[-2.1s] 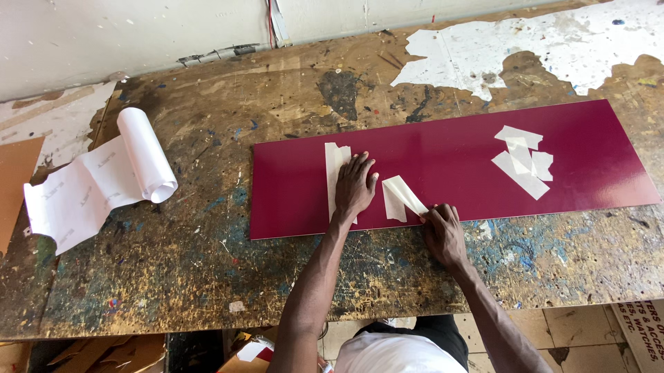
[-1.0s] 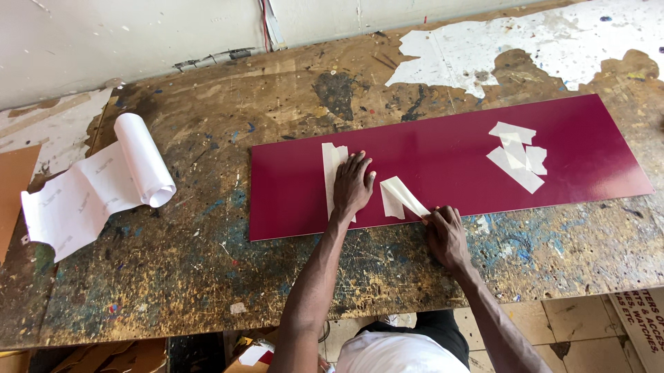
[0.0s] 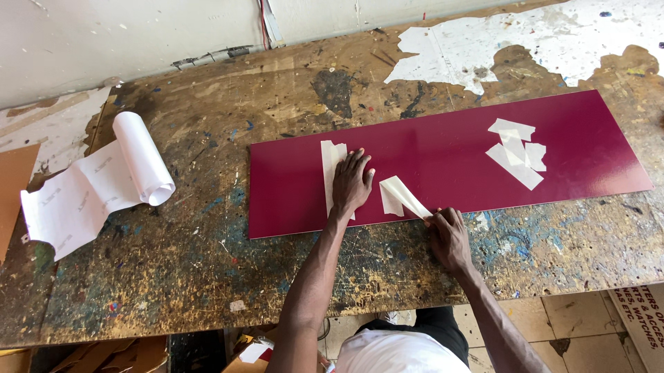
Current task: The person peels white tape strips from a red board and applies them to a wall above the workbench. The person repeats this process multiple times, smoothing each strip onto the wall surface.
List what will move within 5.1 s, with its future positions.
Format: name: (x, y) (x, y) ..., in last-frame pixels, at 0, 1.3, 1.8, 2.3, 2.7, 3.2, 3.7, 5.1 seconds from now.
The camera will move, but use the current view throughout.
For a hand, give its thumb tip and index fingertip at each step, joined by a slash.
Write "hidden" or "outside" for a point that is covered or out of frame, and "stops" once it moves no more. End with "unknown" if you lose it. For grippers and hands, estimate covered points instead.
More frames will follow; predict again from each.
long white masking tape strip: (400, 194) (405, 198) (406, 201) (407, 203) (409, 205) (410, 206) (411, 205) (414, 214)
left hand: (372, 170)/(370, 158) (373, 170)/(371, 157) (373, 169)/(370, 158) (374, 169)/(371, 157) (374, 170)/(370, 158) (372, 171)/(369, 161) (382, 186)/(376, 173) (383, 187)/(378, 175)
right hand: (429, 223)/(427, 221) (434, 230)/(433, 229) (437, 235)/(434, 233) (438, 238)/(436, 236) (440, 239)/(437, 238) (441, 241)/(438, 238) (441, 239)/(440, 238) (442, 248)/(442, 249)

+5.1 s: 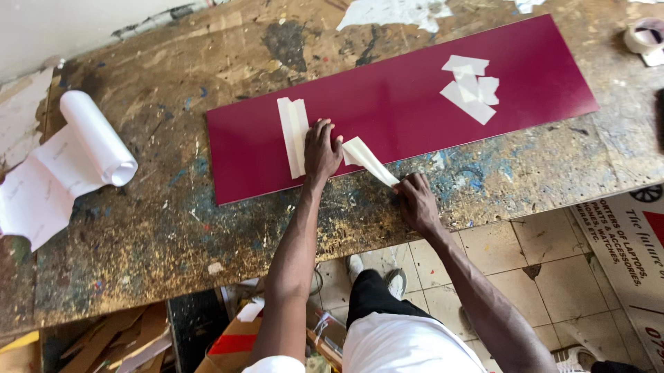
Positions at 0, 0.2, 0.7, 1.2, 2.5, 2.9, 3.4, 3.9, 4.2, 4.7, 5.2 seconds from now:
long white masking tape strip: (369, 161) (369, 159) (367, 161) (366, 162) (370, 163) (372, 166) (374, 167) (375, 168) (376, 170) (379, 172) (381, 173)
left hand: (340, 138)/(334, 127) (340, 136)/(334, 125) (338, 138)/(333, 126) (338, 138)/(332, 127) (337, 135)/(331, 124) (338, 138)/(332, 126) (338, 138)/(332, 126) (338, 138)/(332, 126) (338, 138)/(332, 126) (338, 135)/(332, 123) (353, 157)/(350, 145)
right hand: (398, 189)/(397, 190) (398, 191)/(397, 189) (401, 196)/(395, 192) (398, 191)/(396, 192) (407, 197)/(403, 192) (407, 196)/(406, 196) (410, 197)/(410, 197) (413, 199)/(413, 200) (415, 201)/(414, 201) (422, 207)/(417, 202) (427, 211)/(422, 204)

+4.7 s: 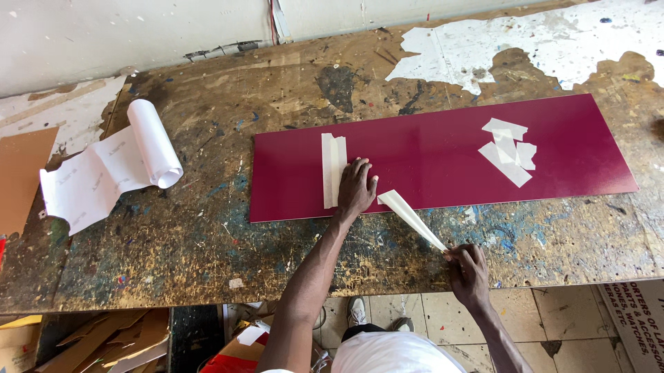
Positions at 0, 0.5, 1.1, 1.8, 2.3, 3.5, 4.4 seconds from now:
long white masking tape strip: (411, 218) (413, 219) (410, 219) (415, 223) (419, 223) (424, 230) (432, 230)
left hand: (376, 176)/(371, 164) (388, 199)/(386, 188) (382, 206)/(381, 198) (375, 202)/(378, 200) (388, 208)/(387, 195) (385, 206)/(382, 206) (388, 209)/(385, 210)
right hand: (450, 259)/(446, 254) (454, 264)/(450, 256) (453, 259)/(451, 258) (453, 260)/(451, 256) (458, 257)/(458, 253) (464, 261)/(462, 261) (478, 256)/(477, 257)

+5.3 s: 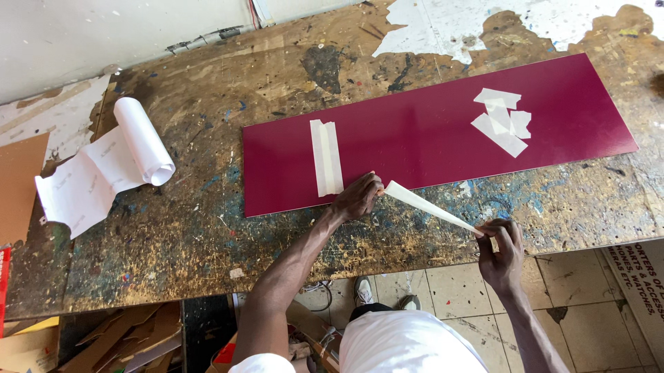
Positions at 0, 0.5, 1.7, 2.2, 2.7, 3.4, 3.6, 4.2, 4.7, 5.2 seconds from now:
long white masking tape strip: (431, 208) (431, 208) (430, 210) (414, 205) (409, 205) (442, 182) (460, 159) (510, 112) (484, 45) outside
left hand: (379, 192)/(379, 196) (379, 196)/(378, 197) (376, 212)/(382, 194) (362, 191)/(364, 187) (358, 195)/(360, 192) (384, 169)/(385, 165) (401, 151)/(400, 146) (446, 116)/(446, 115) (420, 50)/(419, 47) outside
right hand: (477, 229)/(476, 230) (480, 223)/(477, 223) (495, 208)/(492, 205) (473, 214)/(471, 212) (467, 210)/(468, 208) (504, 190)/(505, 191) (527, 161)/(527, 162) (577, 102)/(580, 101) (547, 37)/(552, 35) outside

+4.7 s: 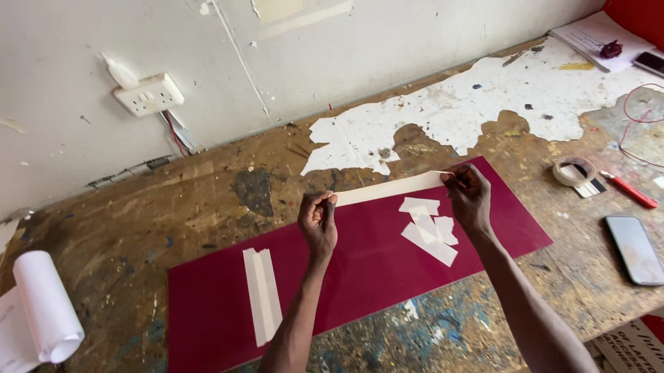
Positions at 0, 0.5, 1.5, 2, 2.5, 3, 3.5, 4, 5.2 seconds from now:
long white masking tape strip: (390, 188) (338, 114) (302, 52) (299, 39) stops
left hand: (333, 197)/(332, 195) (297, 131)/(295, 130) (266, 64)/(264, 65) (261, 52)/(261, 52) (263, 53)/(263, 53) (271, 65)/(268, 63) (291, 76)/(295, 53) (286, 86)/(285, 59) (278, 86)/(286, 60)
right hand: (443, 175)/(446, 172) (389, 111)/(392, 112) (343, 45)/(347, 48) (339, 31)/(340, 32) (339, 29)/(339, 30) (335, 35)/(336, 35) (318, 62)/(294, 46) (346, 58)/(322, 38) (347, 66)/(326, 39)

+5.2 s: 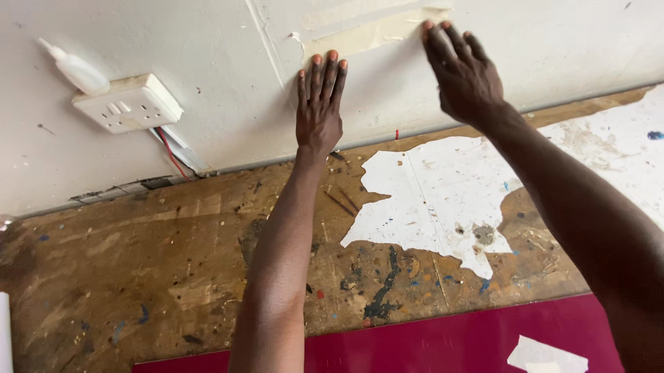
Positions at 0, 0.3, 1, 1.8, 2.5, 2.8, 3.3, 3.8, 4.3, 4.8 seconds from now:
left hand: (324, 103)/(344, 62) (324, 103)/(344, 61) (323, 104)/(344, 63) (386, 264)/(387, 238) outside/(403, 369) outside outside outside outside outside
right hand: (450, 82)/(425, 31) (433, 76)/(426, 24) (450, 71)/(416, 27) (420, 308)/(405, 284) outside outside outside outside outside outside

